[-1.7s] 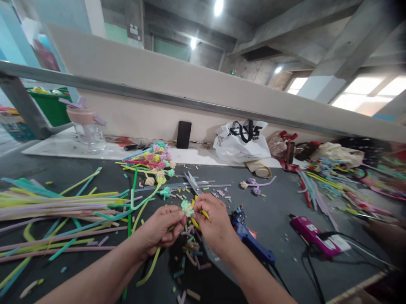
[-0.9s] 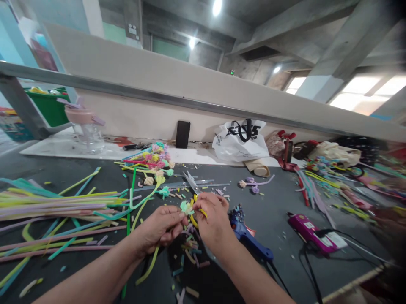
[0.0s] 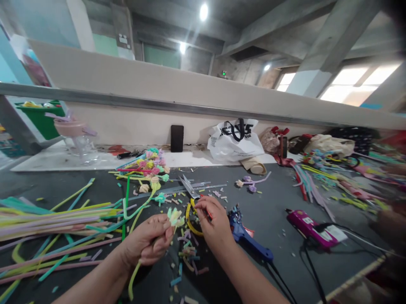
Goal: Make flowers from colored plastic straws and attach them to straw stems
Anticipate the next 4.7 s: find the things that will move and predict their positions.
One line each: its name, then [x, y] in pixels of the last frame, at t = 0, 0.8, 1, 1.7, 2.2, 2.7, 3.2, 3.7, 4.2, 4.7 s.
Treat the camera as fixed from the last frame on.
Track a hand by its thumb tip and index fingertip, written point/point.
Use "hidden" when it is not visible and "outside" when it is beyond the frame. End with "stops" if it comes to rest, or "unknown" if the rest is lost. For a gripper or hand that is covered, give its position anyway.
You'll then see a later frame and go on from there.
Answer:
green and yellow flower on a yellow-green stem: [174, 220] [176, 212] [185, 221] [160, 231] [151, 221] [152, 222] [149, 233] [158, 271] [162, 273] [164, 269]
short pale pink straw piece: hidden hidden hidden hidden hidden hidden [181, 243] [176, 259] stops
left hand: [171, 221]/[170, 236] [175, 217]/[174, 230] [183, 230]/[177, 244] [158, 240]/[157, 254] [154, 227]/[154, 238] [155, 229]/[154, 240] [146, 239]/[143, 259] [155, 272]/[150, 301] [160, 272]/[153, 302] [161, 271]/[153, 299]
right hand: [200, 209]/[195, 209] [203, 209]/[197, 209] [205, 210]/[200, 210] [179, 229]/[177, 233] [194, 233]/[193, 238] [191, 274]/[195, 270] [189, 246]/[191, 248] [182, 253]/[178, 255] [181, 255]/[181, 261] [180, 251]/[181, 258]

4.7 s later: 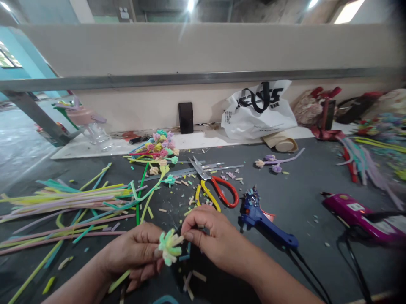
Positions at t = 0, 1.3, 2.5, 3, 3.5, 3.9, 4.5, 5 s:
green and yellow flower on a yellow-green stem: [169, 247] [169, 246] [162, 246] [168, 250] [172, 231] [159, 215] [172, 240] [175, 240]
short pale pink straw piece: [179, 240] [177, 239] [175, 241] [176, 242] [187, 222] [191, 202] [178, 230] [179, 231]
left hand: [165, 250]/[159, 272] [164, 249]/[161, 269] [156, 249]/[157, 267] [165, 254]/[159, 273] [171, 237]/[165, 254] [158, 220]/[155, 237] [169, 246]/[167, 263] [172, 244]/[168, 263]
right hand: [185, 233]/[185, 240] [185, 234]/[185, 244] [183, 237]/[184, 248] [185, 238]/[184, 247] [193, 218]/[195, 225] [199, 212]/[190, 206] [179, 233]/[178, 235] [179, 232]/[181, 238]

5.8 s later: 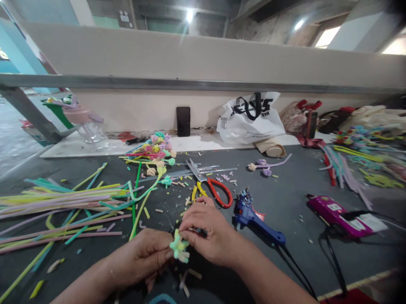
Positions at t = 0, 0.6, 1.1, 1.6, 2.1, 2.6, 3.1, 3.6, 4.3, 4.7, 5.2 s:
green and yellow flower on a yellow-green stem: [179, 247] [176, 234] [164, 207] [152, 197] [153, 198] [160, 203] [170, 212] [170, 217] [178, 225] [180, 222] [182, 222]
short pale pink straw piece: [180, 234] [185, 213] [193, 204] [195, 207] [187, 210] [178, 213] [179, 224] hidden hidden hidden hidden
left hand: [176, 250]/[160, 271] [170, 243]/[163, 257] [165, 211]/[165, 223] [154, 203]/[155, 212] [154, 203]/[154, 213] [161, 208]/[163, 220] [170, 218]/[167, 230] [168, 223]/[167, 239] [176, 228]/[174, 238] [176, 230]/[173, 239] [178, 229]/[167, 248]
right hand: [182, 231]/[182, 236] [191, 211]/[187, 215] [197, 200]/[193, 204] [195, 205]/[196, 210] [191, 219]/[189, 224] [188, 211]/[187, 216] [189, 220]/[187, 225] [184, 227]/[178, 202] [182, 229]/[173, 224] [182, 227]/[174, 223] [180, 231]/[173, 220]

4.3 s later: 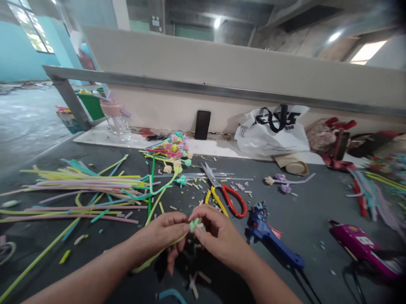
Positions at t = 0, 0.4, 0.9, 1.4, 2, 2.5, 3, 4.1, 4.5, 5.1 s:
green and yellow flower on a yellow-green stem: [194, 225] [195, 223] [198, 224] [203, 186] [211, 195] [213, 201] [215, 193] [214, 196] [212, 198] [210, 199]
left hand: [193, 228]/[189, 238] [191, 231]/[187, 239] [194, 230]/[182, 246] [208, 192]/[201, 204] [212, 196]/[205, 211] [215, 201]/[207, 212] [220, 206]/[213, 215] [215, 203]/[210, 185] [208, 204]/[210, 185] [207, 204]/[209, 185]
right hand: [198, 230]/[190, 224] [198, 229]/[190, 223] [195, 232]/[190, 220] [212, 204]/[203, 192] [209, 202]/[204, 196] [214, 208]/[211, 205] [218, 198]/[215, 203] [216, 199]/[213, 207] [214, 201]/[213, 211] [213, 202]/[215, 221]

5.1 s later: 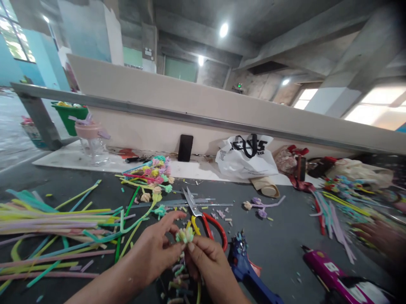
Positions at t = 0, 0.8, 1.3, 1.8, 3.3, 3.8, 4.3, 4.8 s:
green and yellow flower on a yellow-green stem: [185, 236] [182, 244] [172, 259] [173, 257] [176, 247] [184, 246] [195, 231] [195, 227]
left hand: [182, 244]/[186, 218] [178, 252]/[193, 229] [170, 271]/[182, 266] [170, 271]/[178, 263] [174, 256]/[185, 245] [177, 264]/[191, 229] [175, 234]/[181, 227] [176, 241]/[180, 242]
right hand: [188, 242]/[191, 264] [186, 249]/[189, 268] [178, 264]/[174, 280] [178, 265]/[177, 281] [182, 255]/[189, 275] [189, 248]/[190, 265] [199, 232]/[198, 248] [198, 233]/[192, 244]

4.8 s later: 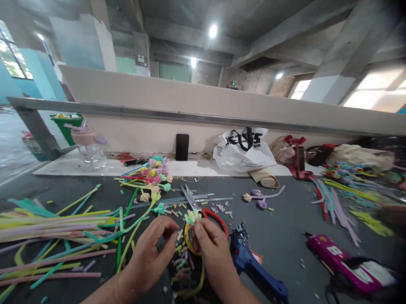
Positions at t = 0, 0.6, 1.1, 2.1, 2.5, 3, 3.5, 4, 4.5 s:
green and yellow flower on a yellow-green stem: [193, 219] [185, 225] [182, 227] [182, 228] [183, 229] [182, 232] [180, 237] [202, 218] [212, 210]
left hand: [175, 234]/[179, 234] [183, 234]/[179, 242] [183, 233]/[179, 239] [178, 230]/[174, 238] [180, 235]/[174, 245] [170, 231]/[171, 235] [173, 235]/[173, 241] [162, 217]/[164, 210] [156, 212]/[158, 206]
right hand: [195, 224]/[191, 235] [187, 229]/[190, 251] [185, 232]/[186, 253] [188, 237]/[185, 247] [189, 236]/[185, 247] [187, 239]/[186, 252] [184, 243]/[185, 257] [206, 224]/[204, 236] [213, 216]/[212, 220]

